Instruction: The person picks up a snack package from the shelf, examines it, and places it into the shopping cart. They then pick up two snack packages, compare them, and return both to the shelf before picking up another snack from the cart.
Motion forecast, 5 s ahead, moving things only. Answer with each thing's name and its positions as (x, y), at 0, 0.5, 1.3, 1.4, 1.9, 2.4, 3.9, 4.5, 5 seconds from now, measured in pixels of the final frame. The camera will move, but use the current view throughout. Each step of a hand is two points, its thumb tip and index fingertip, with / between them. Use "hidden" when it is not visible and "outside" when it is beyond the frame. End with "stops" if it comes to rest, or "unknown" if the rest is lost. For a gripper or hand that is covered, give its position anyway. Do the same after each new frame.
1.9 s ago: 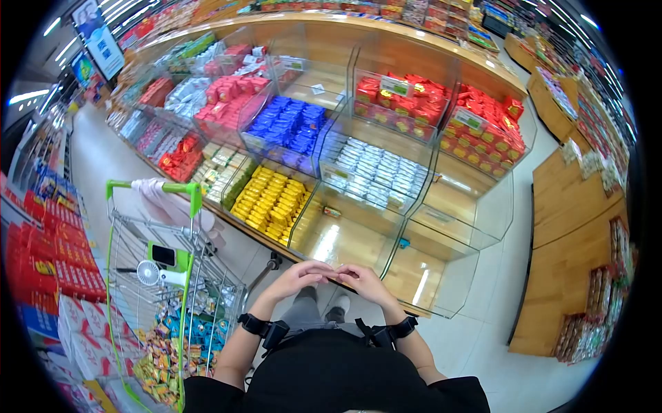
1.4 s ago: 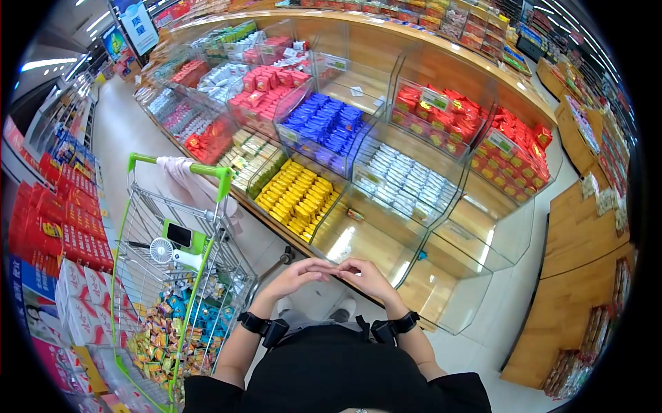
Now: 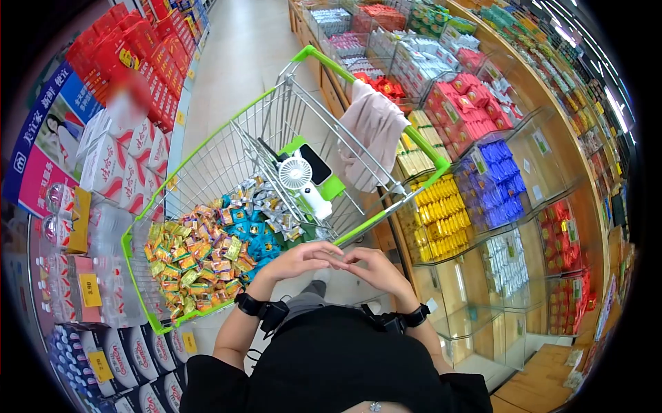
left hand: (327, 261)/(341, 251) (269, 224)/(275, 214) (294, 233)/(299, 228) (296, 234)/(300, 231) unknown
right hand: (348, 265)/(345, 258) (318, 246)/(315, 243) (319, 237)/(317, 234) (320, 234)/(319, 232) (336, 224)/(331, 224) (349, 229)/(345, 227) (350, 230)/(346, 229) (343, 224)/(338, 221) (323, 243)/(315, 212)

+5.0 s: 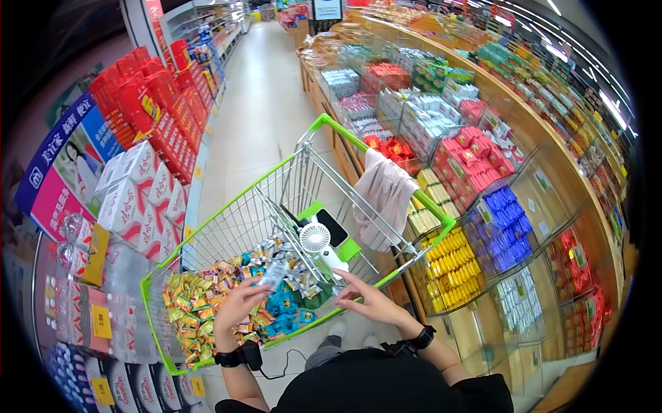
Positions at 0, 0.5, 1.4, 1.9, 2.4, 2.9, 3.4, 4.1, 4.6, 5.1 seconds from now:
white and yellow snack packet: (273, 276) (353, 311) (362, 310) (366, 310) (366, 307) (366, 304) (365, 305) (382, 266) (386, 271) (376, 278)
left hand: (261, 293)/(266, 285) (324, 339)/(339, 324) unknown
right hand: (342, 301)/(336, 274) (364, 319)/(358, 299) unknown

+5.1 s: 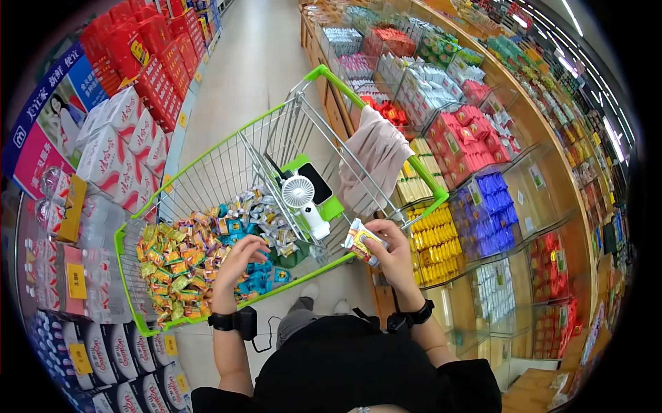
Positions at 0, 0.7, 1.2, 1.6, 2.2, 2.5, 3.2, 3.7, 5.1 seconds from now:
white and yellow snack packet: (364, 243) (365, 237) (367, 240) (373, 251) (374, 254) (372, 253) (370, 262) (383, 269) (467, 299)
left hand: (257, 239)/(263, 242) (281, 228)/(281, 232) (298, 239)/(297, 241) (304, 238)/(303, 240) (308, 234)/(307, 236) (308, 235)/(307, 237) (311, 239)/(310, 241) (297, 245)/(297, 246) (224, 174)/(210, 164)
right hand: (366, 240)/(367, 226) (368, 233)/(371, 224) (369, 236)/(373, 229) (375, 248)/(381, 242) (376, 251)/(382, 247) (374, 250)/(379, 246) (372, 258)/(377, 254) (385, 265)/(391, 260) (468, 300)/(472, 289)

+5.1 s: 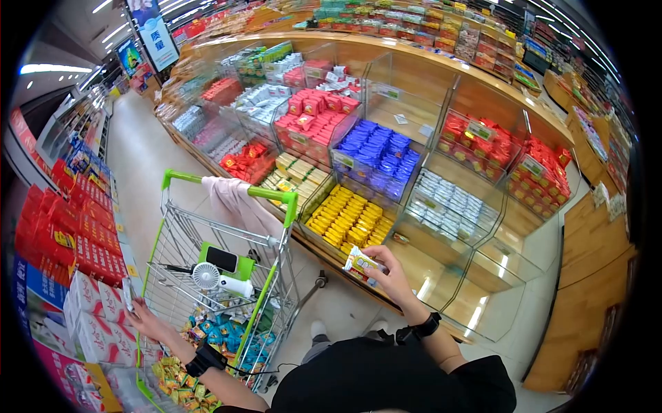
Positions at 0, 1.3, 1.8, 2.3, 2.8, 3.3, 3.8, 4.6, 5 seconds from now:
white and yellow snack packet: (364, 265) (457, 265) (465, 273) (469, 271) (482, 248) (482, 240) (485, 239) (507, 201) (491, 194)
white and yellow snack packet: (128, 295) (411, 258) (434, 265) (452, 256) (474, 247) (476, 240) (480, 239) (503, 202) (488, 195)
left hand: (135, 301)/(128, 300) (402, 249)/(400, 246) (427, 256)/(424, 254) (447, 247)/(445, 245) (469, 239)/(466, 232) (470, 232)/(470, 224) (477, 234)/(478, 216) (499, 204)/(503, 187) (487, 200)/(488, 185)
right hand: (365, 266)/(364, 253) (460, 269)/(464, 255) (479, 269)/(471, 262) (490, 262)/(473, 253) (502, 246)/(490, 234) (492, 242)/(491, 228) (479, 249)/(491, 229) (506, 208)/(513, 189) (492, 200)/(496, 188)

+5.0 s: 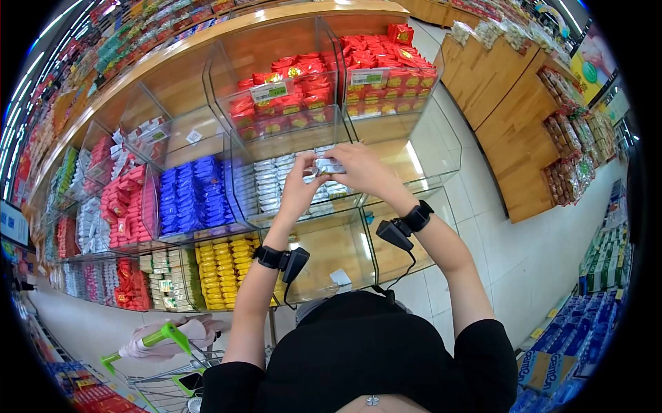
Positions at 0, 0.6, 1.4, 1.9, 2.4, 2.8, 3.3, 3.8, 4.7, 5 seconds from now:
white and yellow snack packet: (330, 165) (321, 185) hidden hidden hidden hidden hidden hidden hidden hidden
white and yellow snack packet: (326, 170) (319, 190) hidden hidden hidden hidden hidden hidden hidden hidden
left hand: (329, 175)/(318, 156) (316, 191)/(313, 182) (311, 184)/(312, 179) stops
right hand: (335, 172)/(329, 155) (334, 184)/(330, 178) (336, 193)/(333, 190) (340, 194)/(331, 193) (337, 199)/(329, 198) (342, 205)/(330, 201) (344, 209)/(329, 204) (348, 203)/(348, 201) (347, 209)/(349, 212) (348, 206)/(350, 207)

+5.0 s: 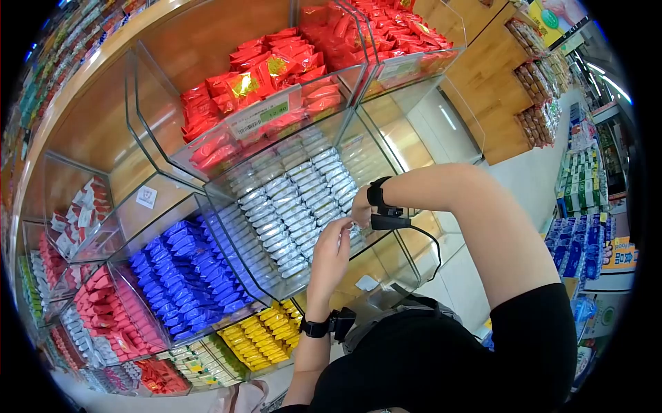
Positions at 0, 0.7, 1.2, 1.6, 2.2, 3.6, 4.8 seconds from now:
left hand: (346, 229)/(349, 218) (331, 235)/(339, 221) (334, 229)/(342, 220) (346, 246)/(356, 235) (346, 353)/(350, 348) outside outside
right hand: (370, 222)/(370, 220) (362, 191)/(347, 186) (446, 247)/(438, 242) (454, 265)/(446, 263) (429, 289)/(421, 291) outside outside

